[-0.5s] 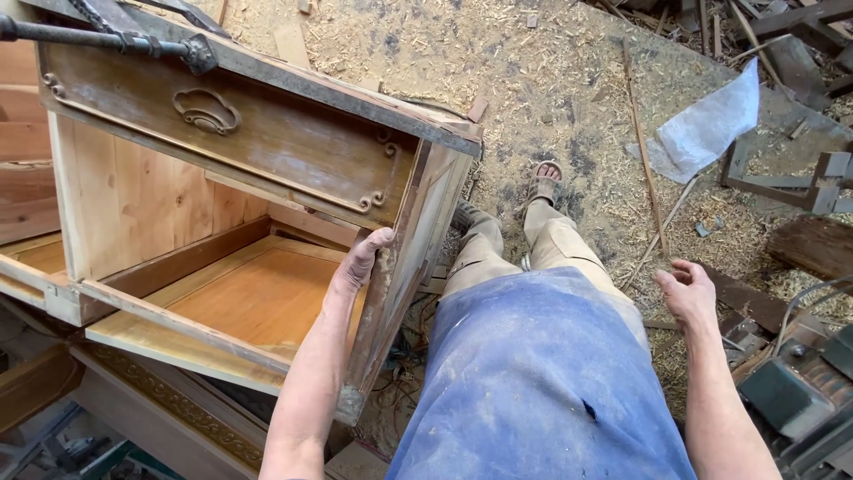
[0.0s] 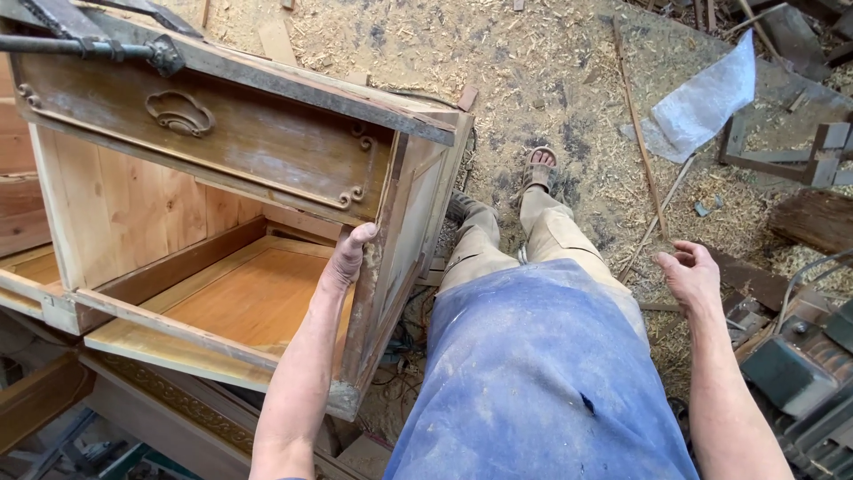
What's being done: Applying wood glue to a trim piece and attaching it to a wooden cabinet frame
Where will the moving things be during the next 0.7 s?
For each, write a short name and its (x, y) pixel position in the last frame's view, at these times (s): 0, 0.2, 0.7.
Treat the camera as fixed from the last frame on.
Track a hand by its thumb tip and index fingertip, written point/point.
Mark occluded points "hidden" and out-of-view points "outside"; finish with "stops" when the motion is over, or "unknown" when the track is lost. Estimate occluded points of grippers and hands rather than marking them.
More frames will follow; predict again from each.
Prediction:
left hand: (371, 231)/(379, 223) (366, 233)/(374, 230) (350, 276)/(357, 242)

